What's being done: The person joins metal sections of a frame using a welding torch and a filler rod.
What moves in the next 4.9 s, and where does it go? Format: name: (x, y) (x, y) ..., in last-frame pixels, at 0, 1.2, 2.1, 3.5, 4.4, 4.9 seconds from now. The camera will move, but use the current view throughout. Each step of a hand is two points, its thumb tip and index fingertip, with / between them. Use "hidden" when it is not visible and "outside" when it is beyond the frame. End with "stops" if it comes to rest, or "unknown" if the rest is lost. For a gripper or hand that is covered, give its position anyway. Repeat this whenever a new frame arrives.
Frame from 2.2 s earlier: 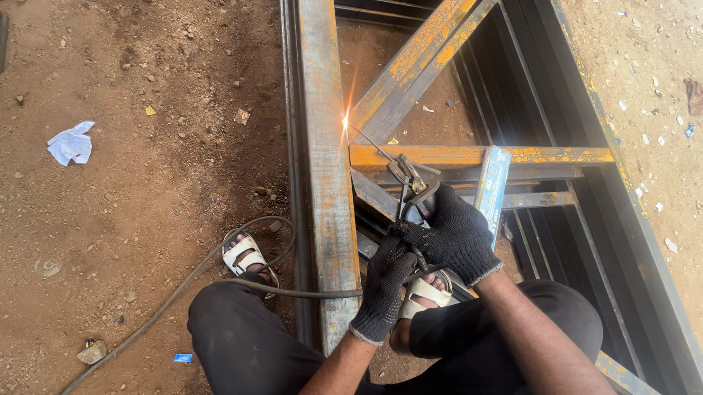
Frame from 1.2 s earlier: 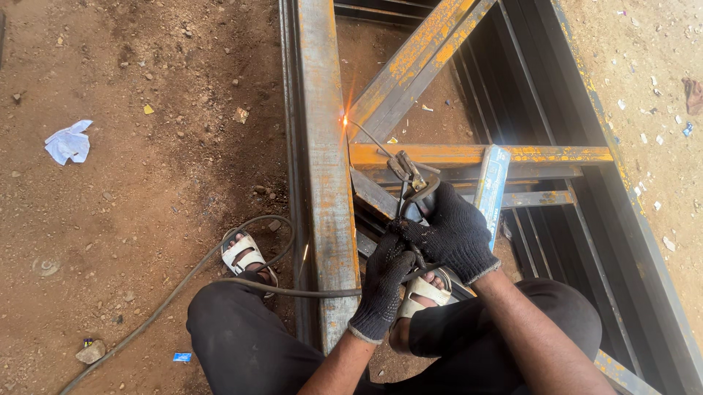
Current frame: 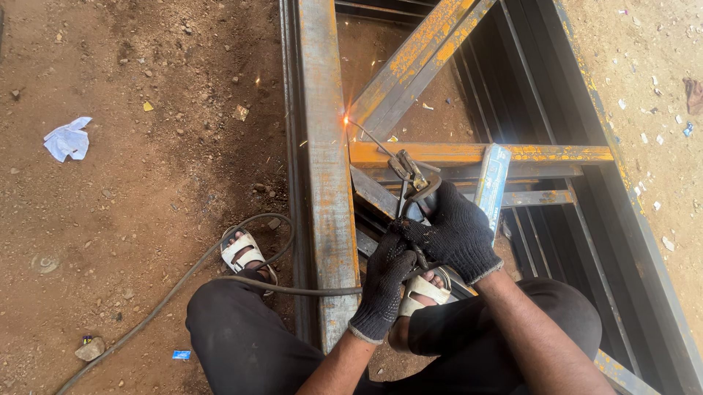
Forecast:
left hand: (412, 255)/(415, 244) (412, 254)/(418, 241) (402, 257)/(394, 223) stops
right hand: (398, 224)/(432, 195) (412, 220)/(438, 198) (409, 214)/(426, 191) stops

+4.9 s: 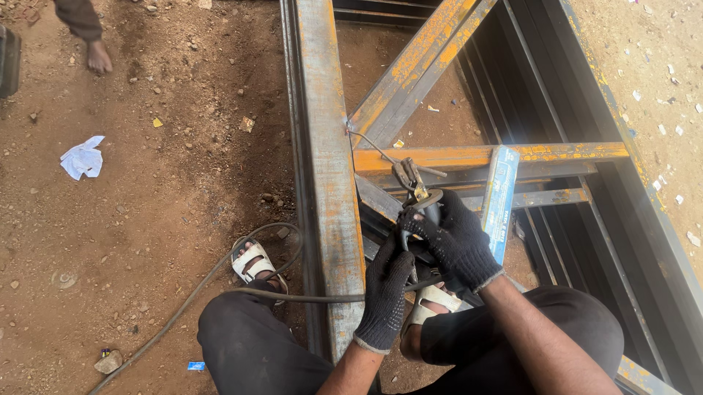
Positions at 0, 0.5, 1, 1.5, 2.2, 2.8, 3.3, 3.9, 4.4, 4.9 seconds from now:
welding electrode holder with rod and cable: (425, 204) (451, 199) (432, 200) stops
right hand: (412, 221)/(428, 205) (439, 197)/(443, 205) (418, 207)/(422, 207) (416, 206)/(421, 205) (418, 207)/(423, 210) (416, 207)/(421, 207) stops

